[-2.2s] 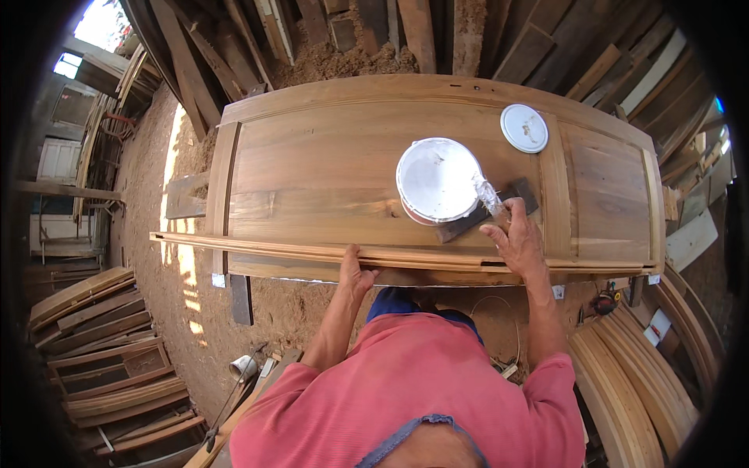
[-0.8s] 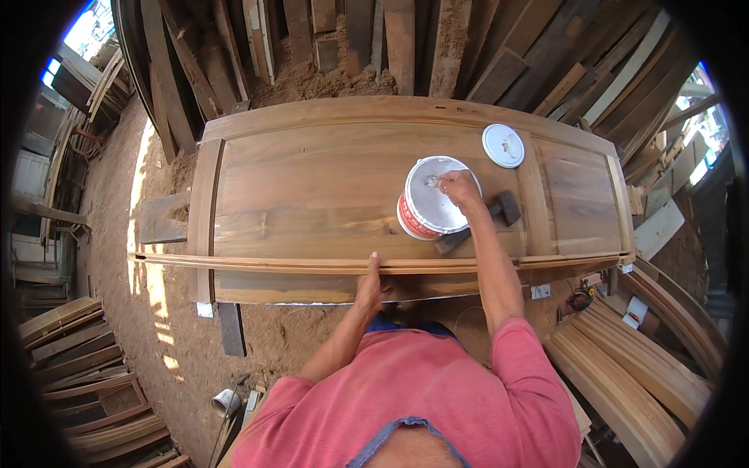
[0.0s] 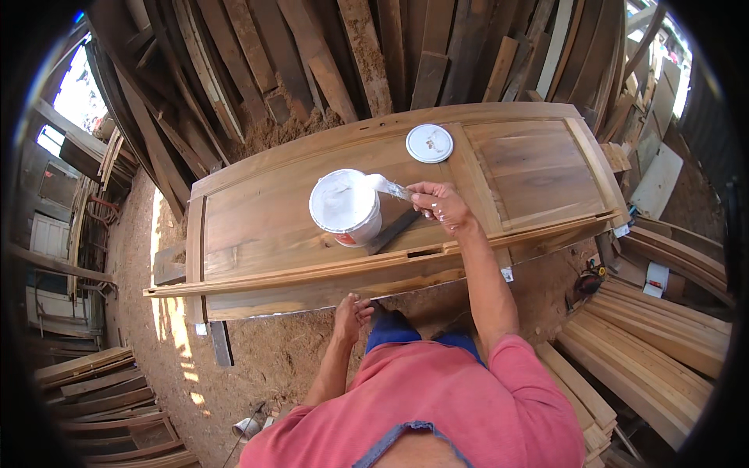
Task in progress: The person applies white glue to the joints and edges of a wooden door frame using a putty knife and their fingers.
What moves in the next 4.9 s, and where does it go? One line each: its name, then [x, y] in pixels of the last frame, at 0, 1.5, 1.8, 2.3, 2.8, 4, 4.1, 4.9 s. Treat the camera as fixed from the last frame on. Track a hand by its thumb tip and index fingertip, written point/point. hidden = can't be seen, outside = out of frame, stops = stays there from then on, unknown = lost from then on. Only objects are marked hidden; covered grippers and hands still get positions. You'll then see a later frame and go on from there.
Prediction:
glue-covered putty knife: [396, 190] [612, 226] [607, 228] [607, 226] [605, 225] [595, 237] [600, 234] [605, 231]
long grooved wooden door stile: [369, 267] [502, 252] [503, 254] [494, 252] [494, 254] [496, 247] stops
left hand: [351, 291]/[359, 294] [521, 255]/[520, 243] [521, 254]/[522, 241] [521, 253]/[518, 241] [521, 254]/[520, 241] [519, 251]/[514, 238] stops
right hand: [416, 197]/[409, 192] [624, 226]/[619, 225] [617, 231]/[616, 232] [619, 226]/[616, 224] [617, 226]/[614, 223] [605, 242]/[600, 244] [608, 239]/[603, 241] [612, 237]/[606, 239]

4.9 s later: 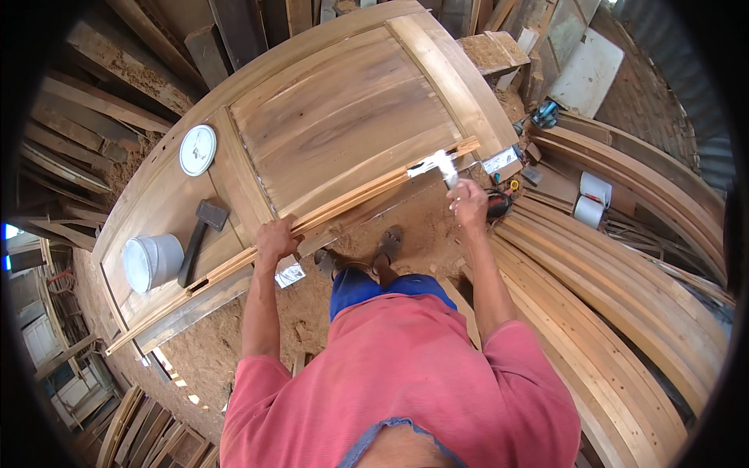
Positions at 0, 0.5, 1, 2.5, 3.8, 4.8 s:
glue-covered putty knife: [449, 173] [479, 164] [450, 171] [469, 157] [425, 147] hidden
long grooved wooden door stile: [264, 248] [265, 247] [262, 248] [264, 246] [255, 256] [188, 294]
left hand: [301, 239]/[295, 222] [303, 237]/[296, 220] [303, 239]/[295, 223] [303, 239]/[296, 222] [307, 236]/[300, 214] [217, 284]/[203, 275]
right hand: [460, 184]/[451, 185] [482, 178]/[480, 176] [458, 180]/[452, 182] [485, 167]/[486, 163] [447, 150]/[450, 150] [149, 255]/[152, 249]

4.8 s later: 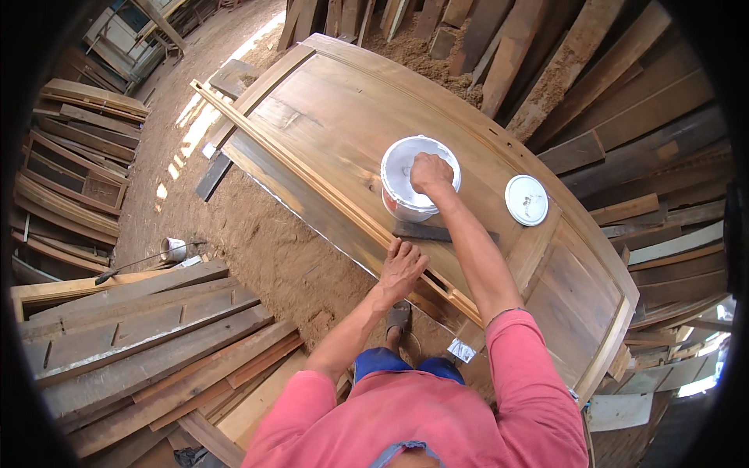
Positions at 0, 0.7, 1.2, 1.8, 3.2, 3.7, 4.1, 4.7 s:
glue-covered putty knife: hidden [424, 170] [529, 225] [586, 399] [561, 386] [561, 386] [566, 390] [570, 401]
long grooved wooden door stile: [380, 235] [383, 236] [394, 248] [485, 324] [485, 323] [487, 323] [487, 324] [484, 329]
left hand: [416, 275]/[425, 260] [420, 277]/[426, 261] [410, 278]/[420, 250] [503, 358]/[526, 331] [510, 354]/[520, 339] [511, 354]/[520, 340] [510, 353]/[519, 342] [507, 357]/[513, 349]
right hand: [419, 172]/[420, 170] [437, 173]/[433, 166] [550, 245]/[544, 231] [589, 410]/[589, 404] [564, 391]/[562, 393] [567, 388]/[565, 390] [573, 395]/[570, 395] [574, 404]/[573, 405]

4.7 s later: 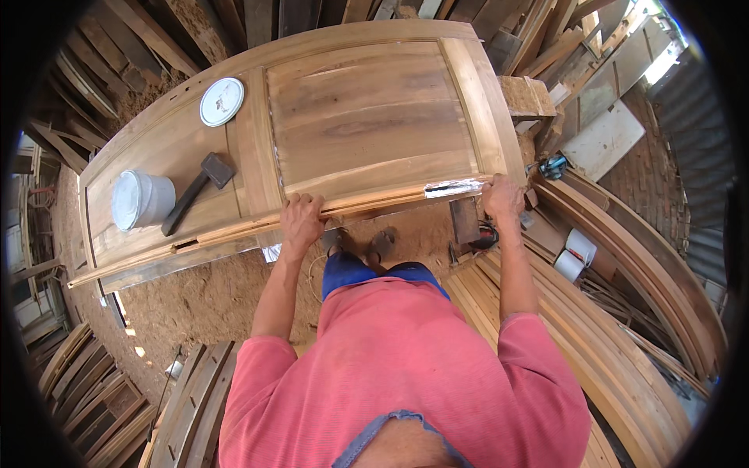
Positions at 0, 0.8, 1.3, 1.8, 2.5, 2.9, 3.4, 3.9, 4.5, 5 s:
glue-covered putty knife: [477, 185] [477, 178] [447, 180] [466, 195] [485, 190] [489, 191] [462, 196] [442, 197] [433, 199] [442, 203]
long grooved wooden door stile: [260, 225] [262, 218] stops
right hand: [487, 184]/[491, 185] [487, 173]/[490, 176] [455, 180]/[460, 182] [471, 209]/[471, 204] [486, 206]/[481, 202] [484, 207]/[490, 198] [468, 212]/[462, 208] [449, 212]/[442, 210] [438, 219]/[436, 211] [444, 218]/[446, 208]

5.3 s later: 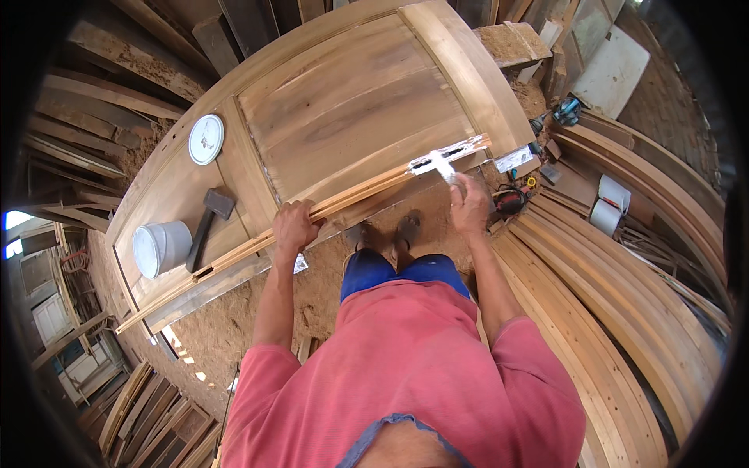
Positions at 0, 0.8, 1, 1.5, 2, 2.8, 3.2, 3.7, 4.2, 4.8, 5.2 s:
glue-covered putty knife: [446, 171] [433, 180] [436, 174] [487, 158] [461, 175] [455, 168] [455, 157] [427, 162] [477, 138] [148, 243] [155, 248]
long grooved wooden door stile: [267, 239] [268, 238] [269, 238] [271, 235] [270, 236] [275, 245] [267, 246] [268, 239] [269, 238] [204, 278] [200, 277]
left hand: [322, 220]/[313, 207] [324, 221]/[313, 207] [323, 220]/[313, 206] [323, 221]/[313, 207] [322, 223]/[312, 209] [324, 227]/[317, 216] [325, 221]/[315, 212] [324, 219]/[313, 208] [328, 219]/[317, 197] [242, 270]/[217, 246] [227, 266]/[218, 260]
right hand: [456, 187]/[459, 175] [451, 192]/[449, 181] [456, 185]/[454, 173] [494, 172]/[496, 165] [471, 188]/[474, 178] [468, 170]/[474, 170] [464, 156]/[471, 155] [438, 156]/[447, 157] [488, 142]/[495, 141] [156, 237]/[156, 227] [157, 240]/[157, 239]

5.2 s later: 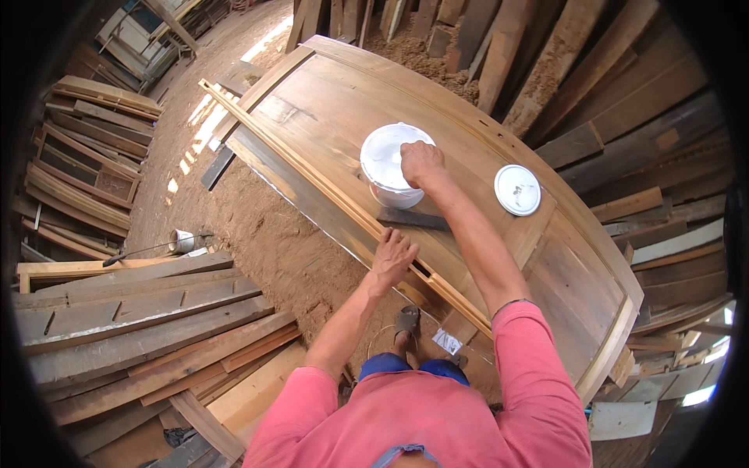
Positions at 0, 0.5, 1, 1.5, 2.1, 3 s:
glue-covered putty knife: [435, 189] [386, 162] [429, 170] [592, 332] [569, 399] [560, 390]
long grooved wooden door stile: [372, 227] [370, 227] [371, 228] [426, 278] [473, 315] [471, 313]
left hand: [406, 263]/[410, 252] [410, 267]/[414, 254] [404, 266]/[409, 252] [455, 301]/[473, 252] [497, 350]/[507, 332] [497, 349]/[505, 334]
right hand: [415, 165]/[411, 161] [389, 164]/[388, 159] [440, 183]/[441, 171] [594, 358]/[601, 343] [572, 407]/[571, 402] [563, 401]/[564, 397]

